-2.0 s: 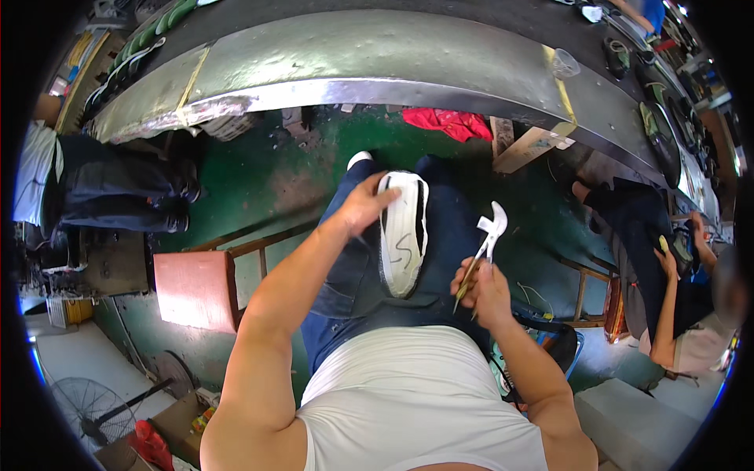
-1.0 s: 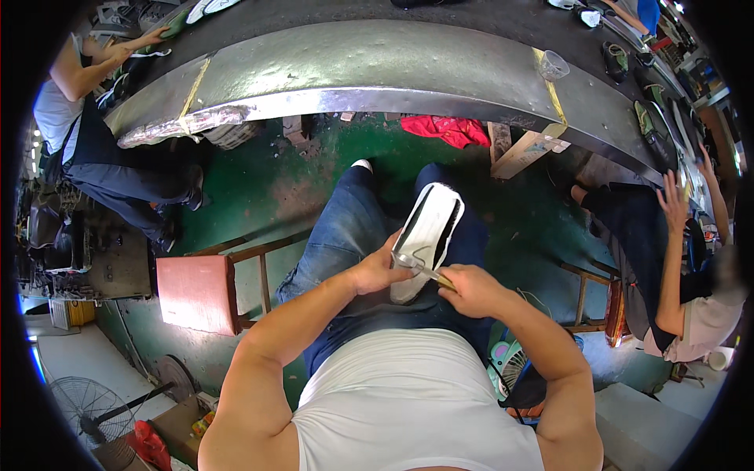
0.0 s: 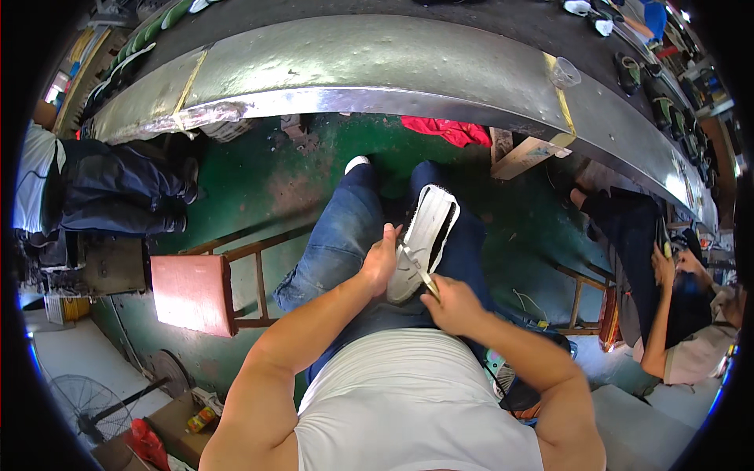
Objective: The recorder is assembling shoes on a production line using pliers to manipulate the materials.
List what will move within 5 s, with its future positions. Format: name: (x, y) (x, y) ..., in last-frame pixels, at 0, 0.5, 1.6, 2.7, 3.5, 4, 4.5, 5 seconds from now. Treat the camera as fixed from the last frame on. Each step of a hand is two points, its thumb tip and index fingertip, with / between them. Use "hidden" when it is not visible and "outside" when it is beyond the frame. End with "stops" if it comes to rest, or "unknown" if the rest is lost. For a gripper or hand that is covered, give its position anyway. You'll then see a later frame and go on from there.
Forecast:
metal lasting pliers: (421, 271) (446, 239) (433, 253) (453, 256) (452, 260) (447, 239) (434, 287) (444, 301)
black shoe on green last with white insole: (422, 241) (426, 241) (425, 241) (420, 253) (419, 256) (420, 258) (419, 255) (425, 259)
left hand: (389, 224)/(406, 230) (411, 238)/(412, 214) (409, 273)/(399, 233) (404, 219)/(416, 225) (426, 229)/(418, 219) (434, 241)/(417, 223) (431, 238)/(421, 226) (425, 271)/(411, 227)
right hand: (425, 299)/(432, 289) (458, 264)/(462, 249) (443, 272)/(451, 267) (468, 282)/(468, 262) (458, 284)/(453, 286) (456, 254)/(465, 261) (455, 307)/(455, 282) (464, 322)/(467, 301)

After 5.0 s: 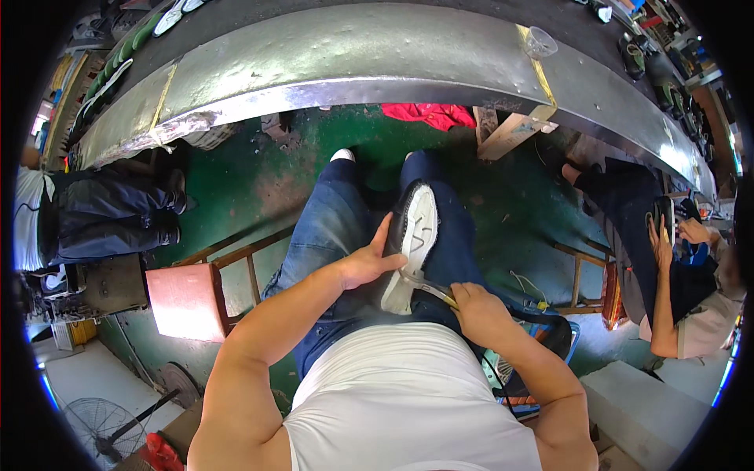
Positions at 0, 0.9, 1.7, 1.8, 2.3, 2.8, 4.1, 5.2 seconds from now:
metal lasting pliers: (431, 290) (463, 245) (434, 282) stops
black shoe on green last with white insole: (410, 247) (407, 235) (370, 107) (371, 106) (391, 48) outside stops
left hand: (409, 260)/(393, 216) (397, 263)/(383, 227) (321, 103)/(383, 98) (323, 102)/(382, 98) (362, 12)/(411, 22) (585, 233)/(596, 219) outside outside
right hand: (454, 310)/(455, 288) (460, 268)/(455, 274) (447, 205)/(450, 183) (445, 156)/(449, 128) (457, 73)/(475, 52) (456, 73)/(472, 55) (470, 89)/(483, 60) (464, 84)/(478, 62)

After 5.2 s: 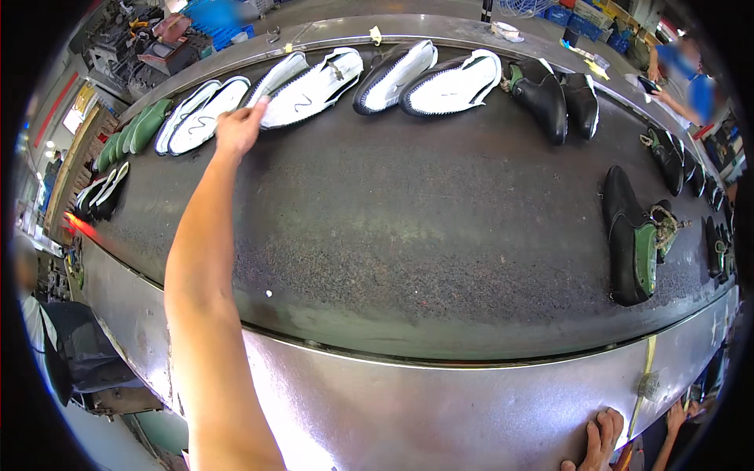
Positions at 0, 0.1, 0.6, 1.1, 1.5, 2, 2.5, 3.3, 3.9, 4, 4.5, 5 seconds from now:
metal lasting pliers: outside outside outside outside outside (530, 436) (521, 446) (499, 437) (492, 440) (491, 432) outside outside
black shoe with loose white lining: (310, 91) (314, 89) (309, 164) (332, 442) (328, 428) outside outside outside outside outside outside outside
black shoe with white insole: (273, 80) (279, 79) (247, 156) (236, 459) (247, 458) (257, 466) stops
left hand: (271, 100)/(254, 110) (285, 100)/(262, 106) (285, 196)/(251, 203) outside/(258, 446) (332, 467)/(301, 432) outside outside outside outside/(393, 454) outside outside outside
right hand: (568, 459)/(593, 421) (566, 459)/(591, 422) (555, 450)/(582, 421) outside outside outside outside outside outside outside outside outside

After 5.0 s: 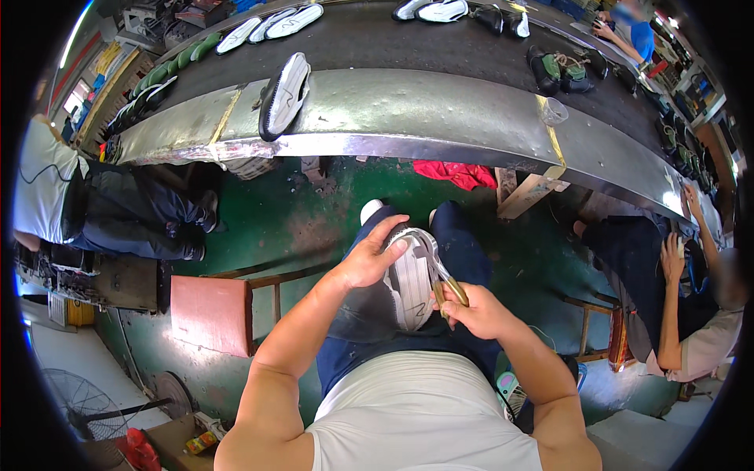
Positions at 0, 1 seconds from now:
metal lasting pliers: (441, 273) (414, 244)
left hand: (405, 244)/(406, 219) (390, 240)/(390, 219)
right hand: (442, 303)/(435, 300) (427, 262)/(433, 267)

